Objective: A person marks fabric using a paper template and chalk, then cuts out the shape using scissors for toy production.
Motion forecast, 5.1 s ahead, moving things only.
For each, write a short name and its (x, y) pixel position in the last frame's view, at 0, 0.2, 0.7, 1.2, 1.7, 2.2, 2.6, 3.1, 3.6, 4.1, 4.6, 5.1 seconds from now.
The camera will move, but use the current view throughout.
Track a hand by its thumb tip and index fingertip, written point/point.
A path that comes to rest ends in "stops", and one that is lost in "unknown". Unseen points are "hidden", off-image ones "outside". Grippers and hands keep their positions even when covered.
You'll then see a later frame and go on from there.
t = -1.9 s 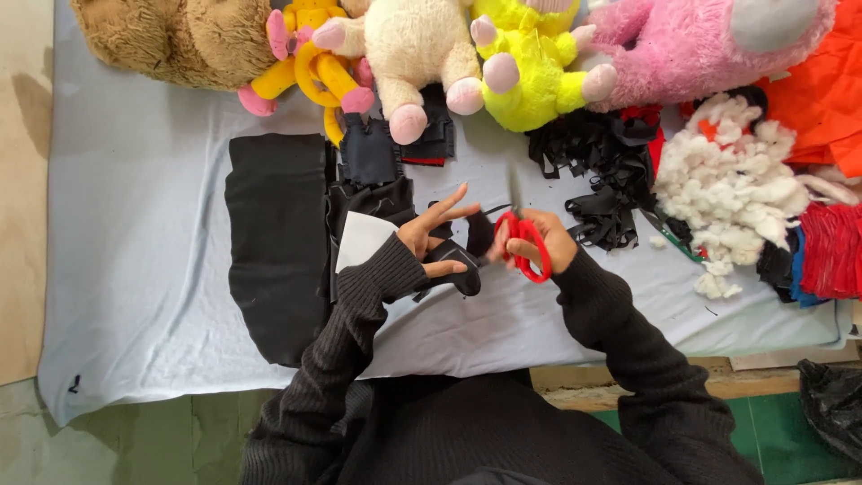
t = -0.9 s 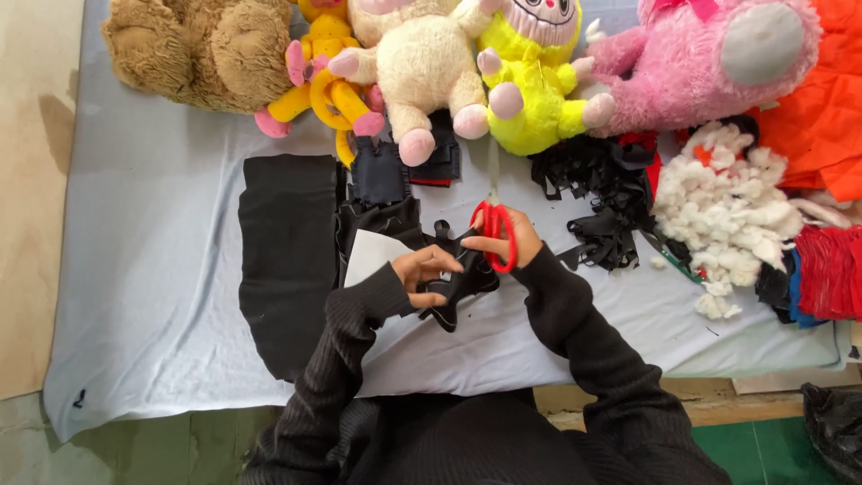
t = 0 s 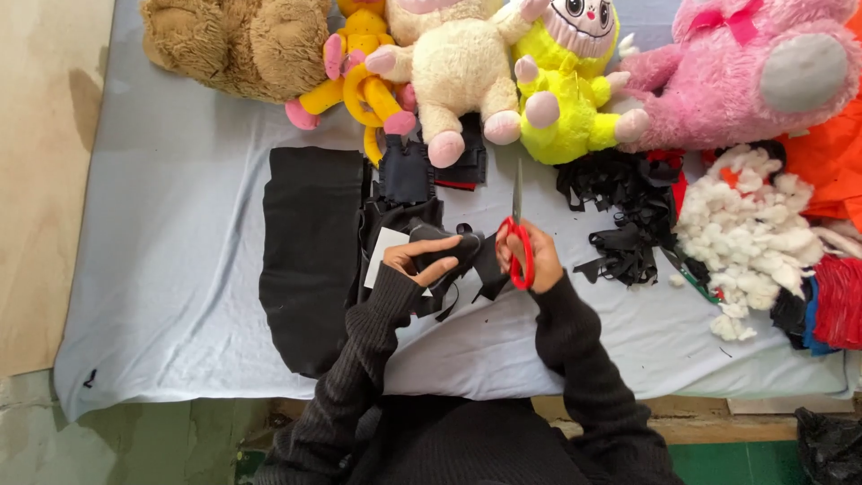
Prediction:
red-handled scissors: (517, 234) (519, 250) (519, 252) (518, 255) (528, 255) (529, 257) (525, 267) (511, 292) (493, 309) stops
black fabric piece with chalk outline: (442, 252) (454, 263) (453, 272) (459, 276) (454, 260) (455, 265) (449, 253) (449, 240) (444, 245) stops
left hand: (452, 264)/(455, 238) (449, 259)/(452, 233) (431, 279)/(462, 249) (466, 282)/(463, 244) (459, 269)/(470, 255) (474, 275)/(473, 250) (470, 265)/(466, 232) (467, 248)/(459, 212) (471, 253)/(463, 216) (467, 262)/(457, 227) stops
right hand: (507, 234)/(500, 236) (494, 265)/(499, 256) (480, 269)/(498, 262) (479, 270)/(497, 262) (490, 266)/(507, 260) (492, 266)/(509, 260) (498, 279)/(505, 274) (514, 313)/(489, 296) (491, 337)/(477, 324) (486, 320)/(478, 325) stops

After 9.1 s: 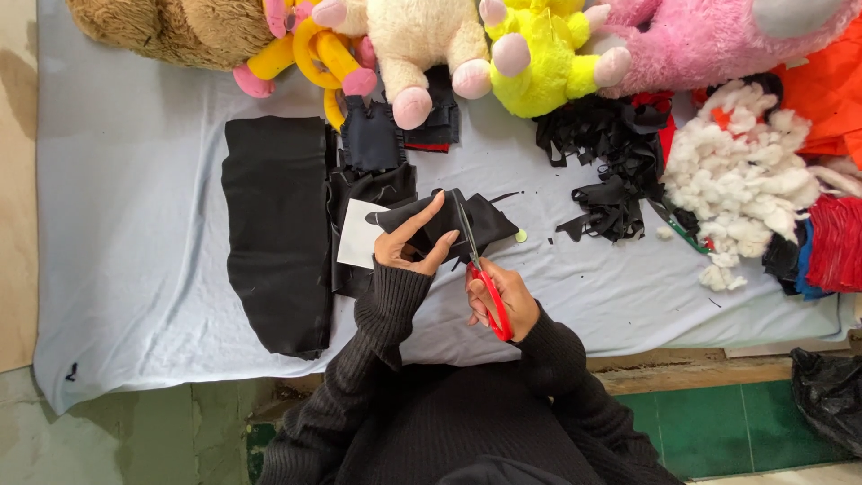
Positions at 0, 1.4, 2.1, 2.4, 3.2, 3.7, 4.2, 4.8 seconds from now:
left hand: (453, 237)/(437, 202) (459, 241)/(444, 202) (461, 242)/(446, 203) (462, 241)/(447, 202) (462, 240)/(445, 199) (462, 239)/(447, 197) (469, 248)/(454, 201) (469, 248)/(454, 200)
right hand: (474, 278)/(468, 291) (477, 275)/(459, 283) (477, 269)/(465, 287) (476, 269)/(467, 288) (476, 267)/(470, 289) (477, 279)/(451, 261) (483, 264)/(458, 258) (483, 259)/(466, 272)

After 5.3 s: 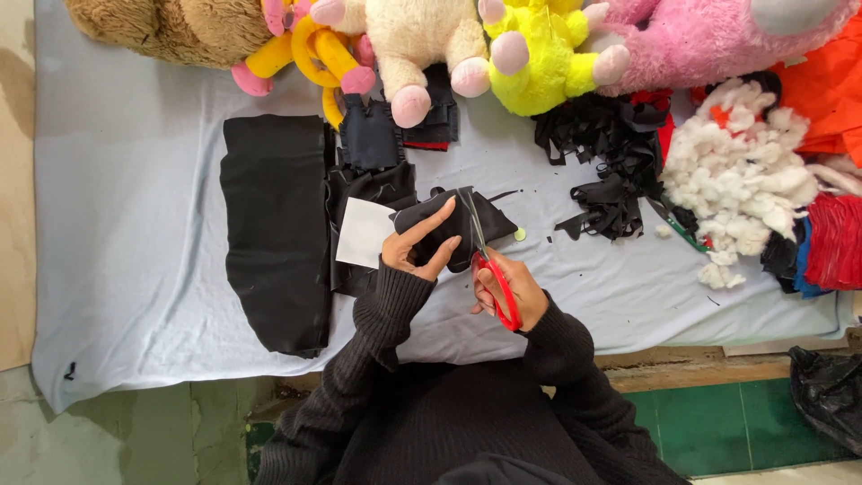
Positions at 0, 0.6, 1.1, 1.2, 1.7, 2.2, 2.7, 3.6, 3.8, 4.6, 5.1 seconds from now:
black fabric piece with chalk outline: (439, 226) (436, 220) (439, 219) (439, 219) (447, 223) (450, 227) (450, 226) (448, 221) (448, 222) (450, 223) (459, 235)
left hand: (456, 237)/(447, 198) (451, 234)/(443, 197) (451, 236)/(443, 192) (451, 236)/(442, 191) (460, 245)/(451, 195) (464, 253)/(455, 203) (465, 252)/(455, 202) (466, 250)/(450, 199) (466, 250)/(451, 199) (471, 255)/(453, 201) (483, 268)/(468, 215)
right hand: (481, 267)/(474, 283) (484, 270)/(479, 285) (487, 272)/(484, 287) (487, 273)/(483, 287) (483, 289)/(472, 273) (490, 277)/(475, 275) (490, 269)/(477, 279) (493, 264)/(482, 282) (493, 263)/(483, 283) (489, 282)/(463, 258) (496, 261)/(464, 246)

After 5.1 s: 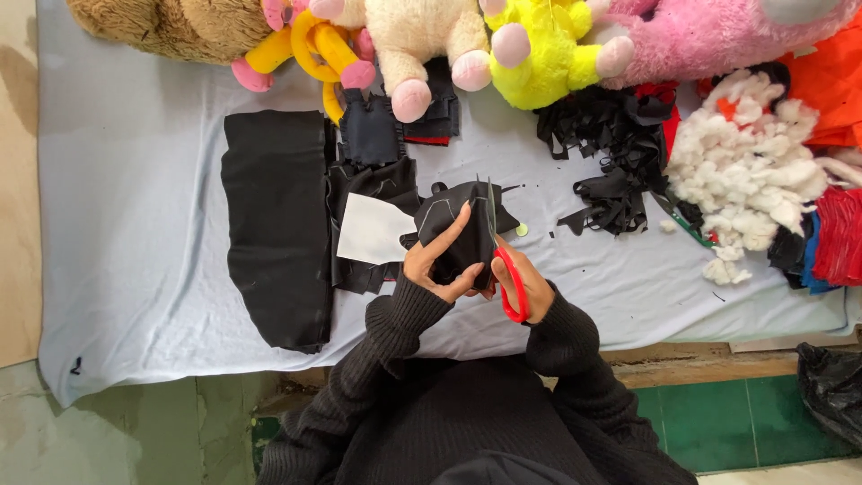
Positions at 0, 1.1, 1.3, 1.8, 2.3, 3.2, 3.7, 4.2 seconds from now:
red-handled scissors: (498, 253) (499, 250) (494, 254) (490, 263) (490, 271) (492, 270) (491, 269) (489, 247)
black fabric piece with chalk outline: (457, 230) (454, 228) (444, 221) (432, 218) (426, 217) (430, 221) (430, 222) (466, 175)
left hand: (482, 264)/(465, 210) (478, 260)/(463, 207) (466, 244)/(457, 203) (450, 230)/(445, 202) (449, 225)/(443, 192) (458, 234)/(454, 195) (455, 235)/(453, 196) (441, 211)/(424, 173)
right hand: (494, 256)/(462, 241) (494, 252)/(478, 267) (493, 259)/(480, 274) (489, 275)/(479, 281) (500, 295)/(478, 290) (493, 281)/(487, 292) (490, 279)/(488, 292) (488, 248)/(478, 269)

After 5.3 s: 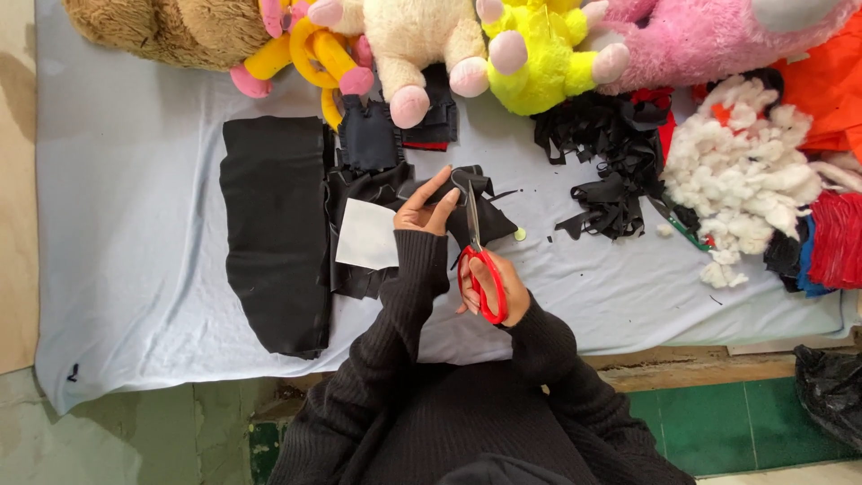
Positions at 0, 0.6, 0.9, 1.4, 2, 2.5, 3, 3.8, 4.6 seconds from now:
left hand: (455, 194)/(443, 168) (465, 207)/(456, 185) (470, 215)/(459, 183) (471, 212)/(461, 181) (463, 214)/(456, 182) (461, 210)/(452, 175) (466, 223)/(456, 169) (469, 232)/(463, 177) (477, 228)/(469, 177)
right hand: (477, 256)/(460, 274) (484, 274)/(470, 281) (488, 273)/(475, 283) (486, 273)/(478, 283) (486, 273)/(483, 284) (485, 273)/(485, 284) (489, 293)/(471, 281) (494, 279)/(476, 283) (490, 271)/(477, 285)

